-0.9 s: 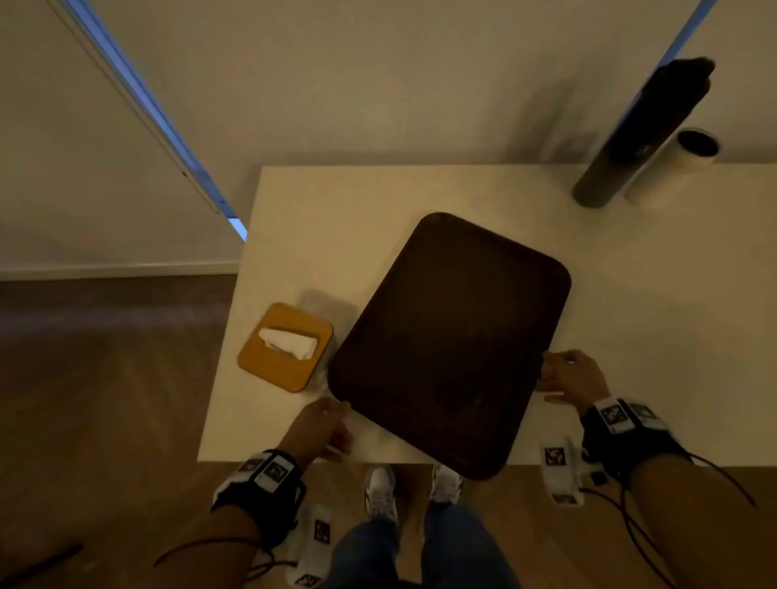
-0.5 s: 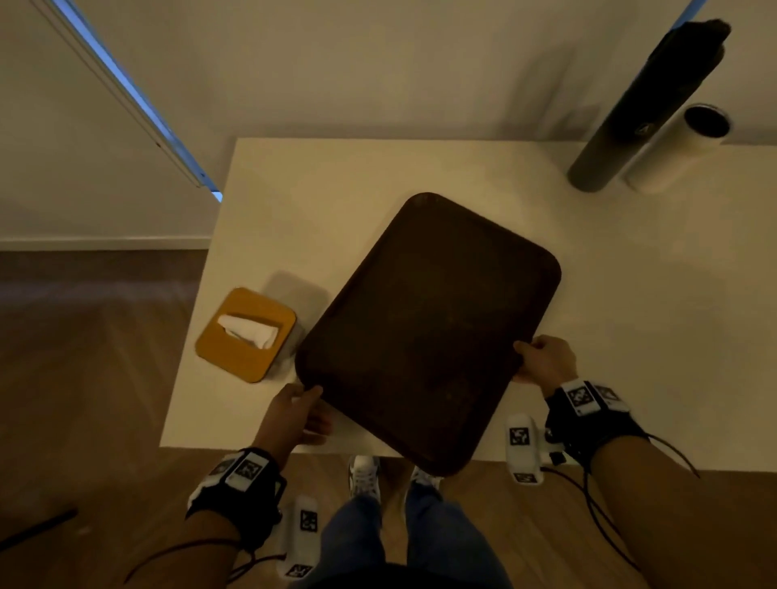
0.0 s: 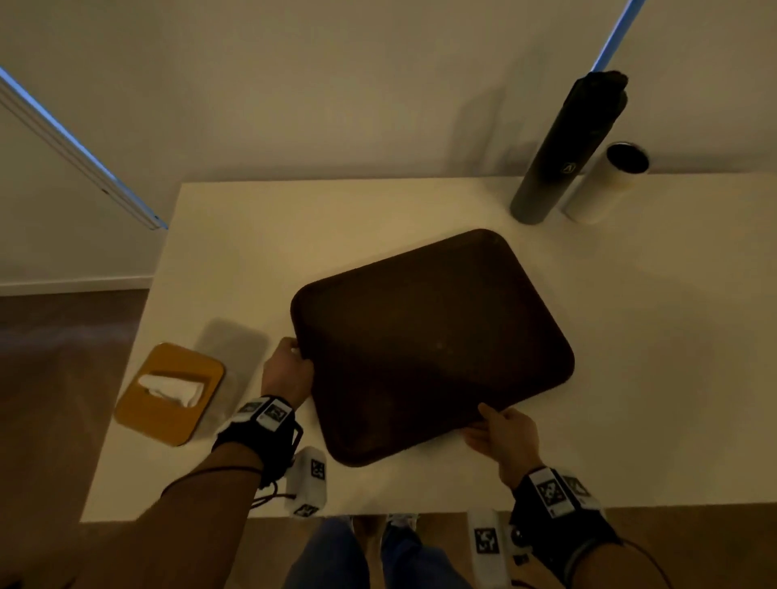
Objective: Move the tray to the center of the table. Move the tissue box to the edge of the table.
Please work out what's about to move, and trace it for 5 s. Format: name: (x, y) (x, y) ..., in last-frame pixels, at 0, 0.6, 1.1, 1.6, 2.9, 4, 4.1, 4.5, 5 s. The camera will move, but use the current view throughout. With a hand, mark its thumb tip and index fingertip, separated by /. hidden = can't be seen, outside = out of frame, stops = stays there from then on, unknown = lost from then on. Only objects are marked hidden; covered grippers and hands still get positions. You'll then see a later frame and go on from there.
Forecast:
dark brown tray: (431, 344) (411, 318) (393, 265) (394, 248) (394, 246) (404, 240) stops
orange-lidded tissue box: (170, 392) (170, 392) (170, 392) (170, 392) (170, 392) (170, 392) (170, 392) (181, 386) (177, 269)
left hand: (304, 363)/(303, 348) (287, 305)/(295, 291) (280, 240)/(284, 233) (283, 222)/(288, 214) (285, 221)/(289, 213) (117, 359)/(125, 357) (118, 382)/(123, 384) (130, 388)/(141, 390) (130, 263)/(144, 269)
right hand: (482, 405)/(480, 416) (535, 330)/(534, 330) (506, 276)/(504, 278) (504, 257)/(505, 260) (504, 254)/(503, 258) (234, 356)/(245, 348) (220, 364)/(233, 354) (211, 367)/(208, 366) (208, 255)/(214, 253)

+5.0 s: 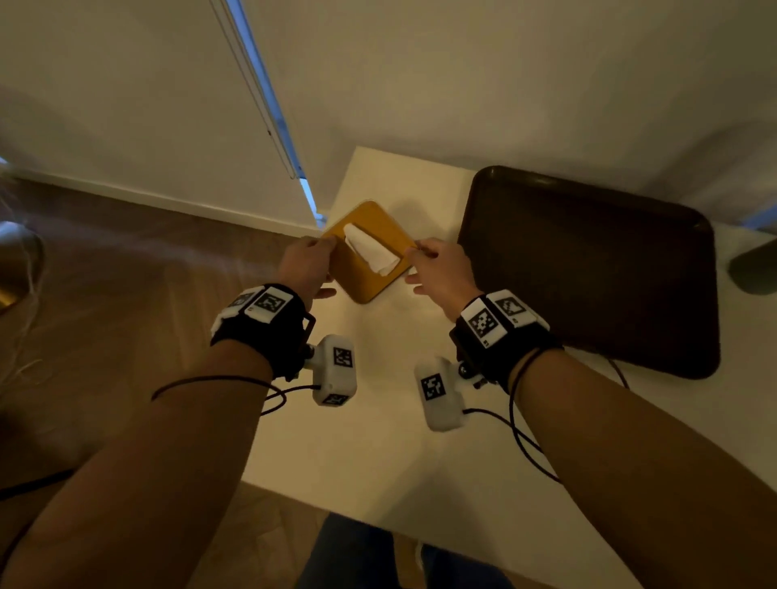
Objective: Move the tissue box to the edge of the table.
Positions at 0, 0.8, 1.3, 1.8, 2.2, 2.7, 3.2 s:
orange-lidded tissue box: (369, 251) (386, 153) (382, 148) (373, 147) (372, 139) stops
left hand: (332, 236)/(333, 242) (358, 132)/(357, 151) (347, 122)/(350, 131) (338, 136)/(343, 140) stops
right hand: (409, 247)/(406, 242) (412, 147)/(410, 157) (399, 169)/(418, 179) (389, 171)/(406, 168) (404, 155)/(407, 150) (403, 149)/(407, 146) (404, 149)/(407, 146)

